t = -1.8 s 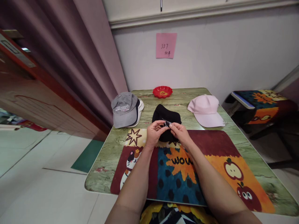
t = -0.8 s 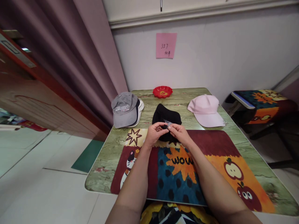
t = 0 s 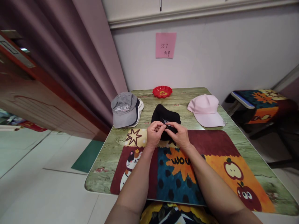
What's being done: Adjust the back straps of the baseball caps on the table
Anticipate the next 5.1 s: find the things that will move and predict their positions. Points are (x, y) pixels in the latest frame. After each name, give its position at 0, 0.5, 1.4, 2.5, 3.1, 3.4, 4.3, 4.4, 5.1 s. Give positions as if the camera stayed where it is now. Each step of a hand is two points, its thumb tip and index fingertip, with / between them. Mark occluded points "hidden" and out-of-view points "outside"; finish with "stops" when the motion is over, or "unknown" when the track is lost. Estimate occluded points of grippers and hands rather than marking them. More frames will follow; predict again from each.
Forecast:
left hand: (166, 125)/(164, 127) (155, 119)/(153, 123) (162, 124)/(161, 126) (168, 129)/(168, 126) (169, 130)/(168, 126) (169, 131)/(168, 126) (171, 130)/(169, 126) (171, 130)/(169, 126) (171, 133)/(170, 128)
right hand: (166, 129)/(166, 125) (166, 129)/(167, 124) (166, 129)/(167, 124) (174, 123)/(175, 126) (174, 123)/(174, 123) (173, 123)/(173, 125) (171, 125)/(173, 130) (171, 126)/(173, 130) (170, 129)/(173, 132)

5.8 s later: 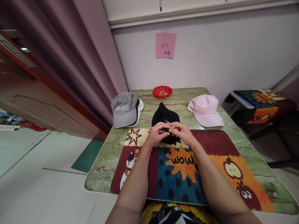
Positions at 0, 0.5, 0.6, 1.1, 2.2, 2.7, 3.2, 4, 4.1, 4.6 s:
left hand: (171, 134)/(171, 129) (169, 130)/(168, 126) (169, 130)/(167, 126) (164, 124)/(163, 127) (163, 128)/(163, 130) (155, 125)/(156, 127) (160, 129)/(166, 122) (160, 128)/(161, 126) (159, 127)/(159, 127) (159, 127)/(156, 129)
right hand: (169, 130)/(171, 132) (166, 132)/(167, 124) (166, 132)/(167, 124) (167, 129)/(169, 125) (168, 130)/(168, 127) (167, 130)/(168, 128) (166, 131)/(167, 123) (180, 125)/(180, 127) (179, 124)/(181, 130) (179, 122)/(181, 129)

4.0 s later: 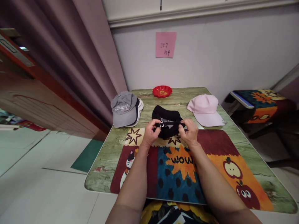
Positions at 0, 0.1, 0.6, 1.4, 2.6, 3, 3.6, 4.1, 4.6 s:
black baseball cap: (166, 121) (167, 121) (166, 122) (166, 122) (168, 128) (167, 129) (158, 137) (162, 140) (174, 131)
left hand: (160, 127)/(161, 126) (159, 127)/(159, 127) (159, 127)/(156, 128) (150, 126)/(154, 123) (151, 120)/(153, 119) (142, 117)/(145, 114) unknown
right hand: (180, 125)/(180, 127) (179, 124)/(181, 130) (179, 121)/(181, 129) (182, 127)/(178, 120) (187, 120)/(185, 118) (183, 119)/(182, 119) (171, 128)/(171, 126) (178, 125)/(171, 124) (188, 123)/(183, 118)

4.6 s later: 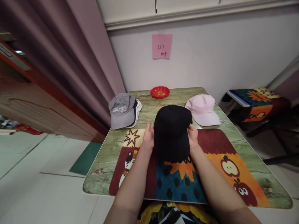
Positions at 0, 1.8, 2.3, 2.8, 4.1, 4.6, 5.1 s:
black baseball cap: (172, 131) (203, 105) (203, 108) (201, 108) (204, 109) stops
left hand: (153, 122)/(162, 121) (154, 123)/(154, 124) (154, 125)/(154, 125) (155, 126)/(155, 126) (121, 129)/(120, 130) (120, 122)/(112, 124) (125, 122)/(110, 122)
right hand: (186, 123)/(181, 119) (219, 109)/(220, 110) (215, 110)/(226, 108) (201, 113)/(216, 109) (171, 124)/(169, 124) stops

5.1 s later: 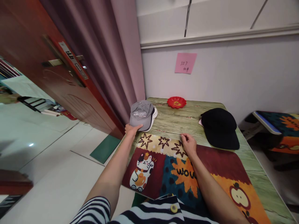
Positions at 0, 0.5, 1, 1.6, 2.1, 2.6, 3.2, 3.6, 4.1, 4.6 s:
gray baseball cap with white lettering: (141, 115) (144, 116) (148, 117) (178, 132) (177, 143) (180, 138) (179, 132) (182, 128) (180, 130) (178, 133)
left hand: (143, 125)/(131, 123) (146, 128)/(133, 122) (144, 123)/(140, 124) (164, 129)/(169, 129) (158, 127)/(166, 125) (164, 128)/(168, 127) (169, 133)/(169, 128) (169, 130)/(168, 125) (163, 130)/(166, 129) (170, 131)/(168, 132)
right hand: (183, 135)/(181, 136) (183, 135)/(181, 135) (182, 134)/(181, 135) (189, 131)/(188, 129) (190, 134)/(184, 131) (193, 135)/(191, 128) (192, 131)/(194, 130) (193, 129)/(196, 127) (188, 132)/(189, 131) (191, 130)/(188, 130)

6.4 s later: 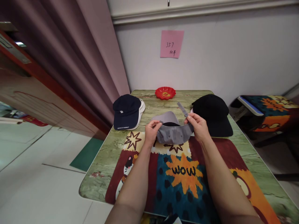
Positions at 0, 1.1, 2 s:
left hand: (162, 124)/(160, 123) (168, 127)/(168, 126) (170, 127)/(170, 124)
right hand: (187, 117)/(186, 117) (169, 124)/(172, 131) (170, 123)/(171, 127)

